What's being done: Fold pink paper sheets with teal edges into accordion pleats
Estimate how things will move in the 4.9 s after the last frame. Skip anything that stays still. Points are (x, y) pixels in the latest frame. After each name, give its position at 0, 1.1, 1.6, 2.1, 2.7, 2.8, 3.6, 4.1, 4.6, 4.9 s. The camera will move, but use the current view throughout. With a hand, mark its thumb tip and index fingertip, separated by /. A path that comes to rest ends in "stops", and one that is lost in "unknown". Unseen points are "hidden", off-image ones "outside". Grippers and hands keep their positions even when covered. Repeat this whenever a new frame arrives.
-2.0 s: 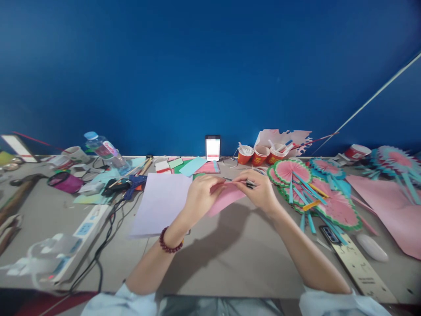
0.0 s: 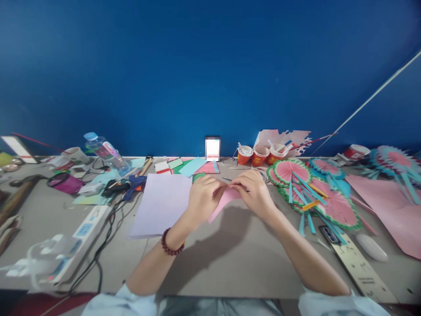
pink paper sheet with teal edges: (225, 198) (225, 190) (226, 191) (224, 195) (224, 190) (224, 190) (228, 195) (230, 206) (227, 205) (226, 205)
left hand: (224, 186)/(227, 190) (223, 185)/(222, 190) (224, 188)/(222, 192) (225, 188)/(225, 190) (222, 187)/(221, 192) (222, 188)/(221, 191) (221, 186)/(222, 181) (224, 193)/(229, 196) (222, 188)/(222, 173) (221, 185)/(220, 175)
right hand: (232, 184)/(230, 187) (232, 185)/(229, 184) (230, 188)/(228, 190) (233, 185)/(231, 188) (232, 186)/(231, 187) (232, 186)/(231, 187) (236, 183)/(235, 185) (231, 194)/(231, 197) (233, 188)/(233, 193) (232, 187)/(232, 192)

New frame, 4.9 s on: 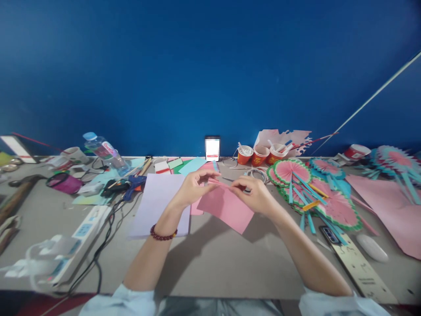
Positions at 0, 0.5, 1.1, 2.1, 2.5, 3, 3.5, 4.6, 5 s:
pink paper sheet with teal edges: (226, 205) (223, 210) (224, 208) (223, 207) (223, 200) (227, 197) (224, 201) (221, 200) (220, 170)
left hand: (220, 185)/(220, 175) (217, 182)/(216, 180) (223, 188)/(221, 177) (220, 184)/(213, 163) (221, 182)/(215, 165) (222, 186)/(219, 165) (221, 184)/(222, 173) (225, 184)/(226, 179) (221, 187)/(224, 187)
right hand: (232, 187)/(231, 192) (231, 189)/(229, 192) (227, 190)/(224, 194) (226, 189)/(223, 192) (227, 189)/(223, 187) (230, 186)/(225, 187) (227, 188)/(224, 189) (228, 184)/(228, 177) (232, 178)/(241, 161)

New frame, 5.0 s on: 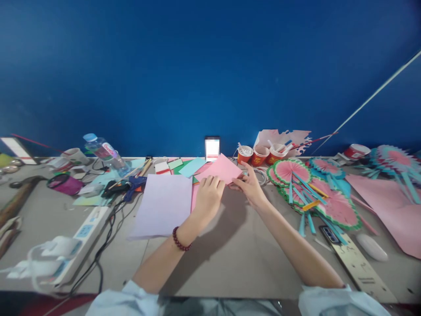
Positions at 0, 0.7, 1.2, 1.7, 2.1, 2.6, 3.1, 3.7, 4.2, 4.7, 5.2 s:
pink paper sheet with teal edges: (220, 171) (226, 178) (223, 191) (223, 194) (222, 194) (221, 191) (232, 190) (229, 202) (232, 209) (232, 211) (230, 207)
left hand: (221, 188)/(224, 188) (208, 181)/(215, 184) (216, 201)/(220, 204) (215, 204)/(220, 206) (214, 201)/(220, 203) (230, 201)/(231, 204) (230, 191)/(233, 192) (231, 184)/(232, 184) (232, 185)/(235, 184) (231, 185)/(235, 185) (230, 185)/(234, 187)
right hand: (232, 179)/(241, 162) (239, 180)/(236, 180) (239, 201)/(234, 201) (238, 202)/(235, 203) (237, 198)/(235, 200) (237, 197)/(236, 198) (239, 193)/(236, 186) (233, 184)/(231, 171) (235, 182)/(233, 176) (235, 180)/(235, 177) (235, 181)/(236, 178)

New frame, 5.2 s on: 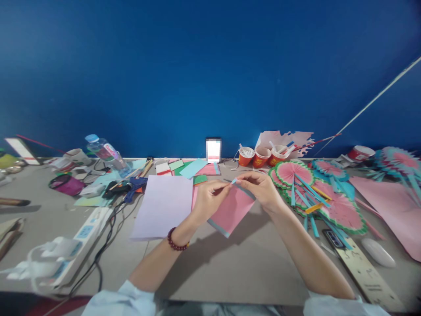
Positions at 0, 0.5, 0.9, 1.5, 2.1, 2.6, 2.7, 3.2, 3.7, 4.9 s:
left hand: (232, 187)/(235, 189) (233, 189)/(237, 190) (232, 191)/(237, 190) (232, 190)/(235, 184) (229, 189)/(232, 190) (229, 190)/(233, 191) (229, 190)/(233, 191) (231, 194)/(236, 194) stops
right hand: (236, 182)/(237, 180) (235, 189)/(232, 177) (237, 186)/(235, 184) (239, 182)/(239, 181) (241, 182)/(242, 181) (240, 182)/(241, 181) (241, 185)/(239, 179) (234, 190)/(235, 192) (239, 188)/(240, 190) (237, 188)/(236, 191)

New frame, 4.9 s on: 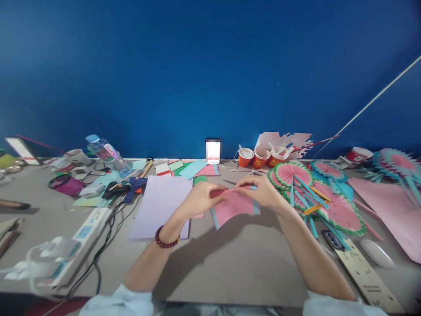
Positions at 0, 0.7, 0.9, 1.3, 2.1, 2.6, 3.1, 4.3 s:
pink paper sheet with teal edges: (234, 205) (234, 209) (232, 210) (231, 210) (232, 203) (229, 206) (231, 203) (217, 191)
left hand: (229, 196)/(232, 192) (227, 195)/(227, 199) (225, 195)/(227, 199) (225, 195)/(229, 198) (226, 191)/(229, 193) (225, 190)/(229, 192) (227, 189)/(224, 188) (240, 216)/(235, 201)
right hand: (236, 189)/(235, 192) (238, 188)/(237, 191) (239, 188)/(235, 193) (233, 191)/(229, 196) (239, 189)/(235, 192) (232, 191)/(230, 193) (236, 187)/(235, 194) (231, 195)/(232, 179)

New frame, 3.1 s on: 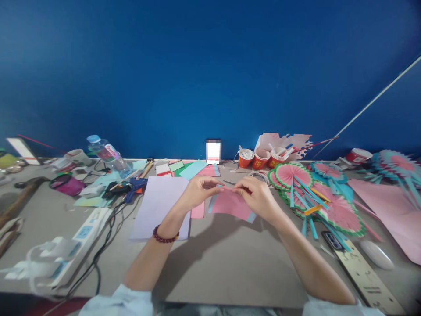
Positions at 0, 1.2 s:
pink paper sheet with teal edges: (231, 204) (216, 191)
left hand: (226, 190)/(224, 188) (239, 217)/(234, 202)
right hand: (236, 188)/(235, 194) (230, 196)/(232, 179)

